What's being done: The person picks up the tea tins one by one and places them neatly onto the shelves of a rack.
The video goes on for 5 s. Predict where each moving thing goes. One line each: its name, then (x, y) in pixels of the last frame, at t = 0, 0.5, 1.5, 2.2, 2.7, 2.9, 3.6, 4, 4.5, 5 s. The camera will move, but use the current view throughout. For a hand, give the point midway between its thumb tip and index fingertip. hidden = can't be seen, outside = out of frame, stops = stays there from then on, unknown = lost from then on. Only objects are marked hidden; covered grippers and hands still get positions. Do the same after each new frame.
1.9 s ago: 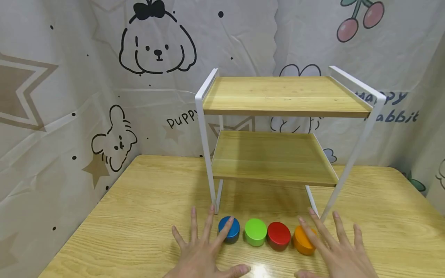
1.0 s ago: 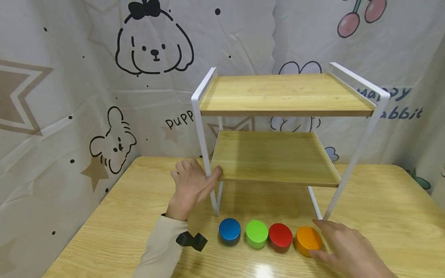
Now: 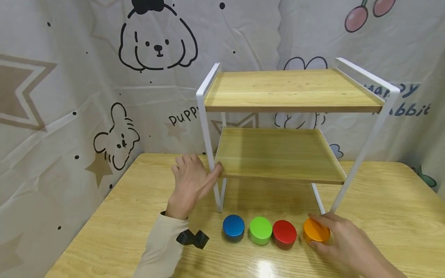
orange round tea tin: (316, 231) (289, 212) (246, 174) (234, 156) (232, 158) stops
right hand: (306, 227) (281, 207) (241, 170) (231, 156) (229, 158) (229, 158) (229, 159) (230, 157) (252, 167) (266, 207)

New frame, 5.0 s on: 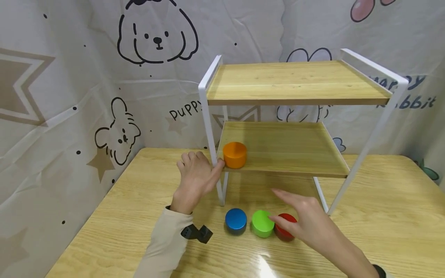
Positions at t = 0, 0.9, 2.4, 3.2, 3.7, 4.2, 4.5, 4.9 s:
red round tea tin: (286, 227) (286, 226) (287, 218) (286, 211) (283, 202) (280, 198) (279, 193) (275, 184)
right hand: (269, 202) (279, 225) (281, 217) (280, 210) (277, 202) (275, 198) (273, 193) (269, 185)

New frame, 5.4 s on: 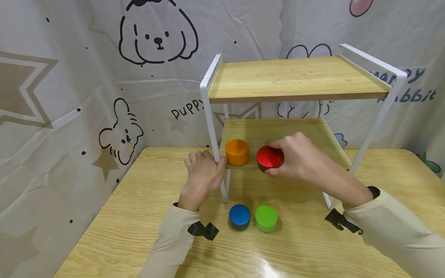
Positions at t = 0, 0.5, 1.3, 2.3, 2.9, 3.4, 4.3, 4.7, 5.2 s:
right hand: (265, 160) (263, 150) (264, 150) (263, 151) (285, 159) (273, 189) (262, 217) stops

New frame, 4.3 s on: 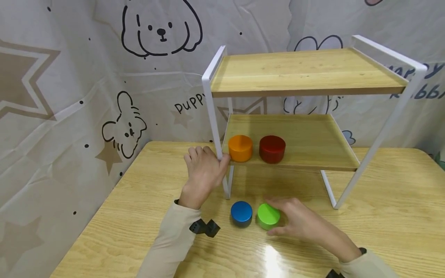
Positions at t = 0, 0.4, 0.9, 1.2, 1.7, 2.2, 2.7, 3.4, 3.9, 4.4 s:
green round tea tin: (268, 216) (268, 216) (268, 216) (268, 218) (268, 217) (270, 217) (273, 213) (290, 197) (302, 182) (303, 181)
right hand: (265, 215) (265, 214) (265, 215) (264, 217) (265, 217) (266, 215) (269, 212) (285, 196) (296, 182) (297, 180)

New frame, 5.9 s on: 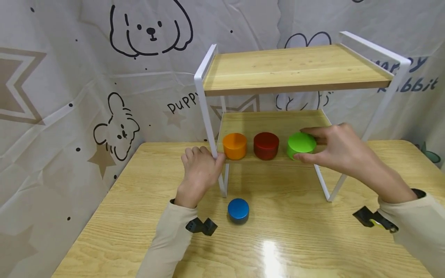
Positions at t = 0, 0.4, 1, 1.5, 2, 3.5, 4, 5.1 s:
right hand: (296, 145) (291, 143) (293, 142) (293, 142) (301, 143) (248, 211) (244, 214) (235, 215)

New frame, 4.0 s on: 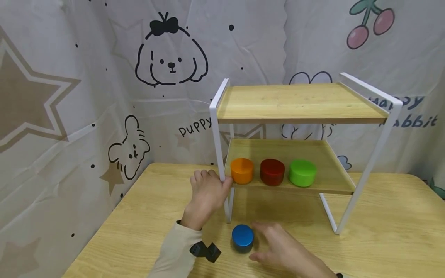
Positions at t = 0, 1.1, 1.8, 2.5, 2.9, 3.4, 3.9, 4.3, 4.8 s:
blue round tea tin: (243, 238) (243, 238) (243, 238) (245, 239) (245, 237) (248, 234) (254, 229) (259, 227) (275, 218)
right hand: (249, 238) (240, 239) (240, 238) (241, 238) (242, 237) (245, 233) (251, 229) (255, 225) (270, 217)

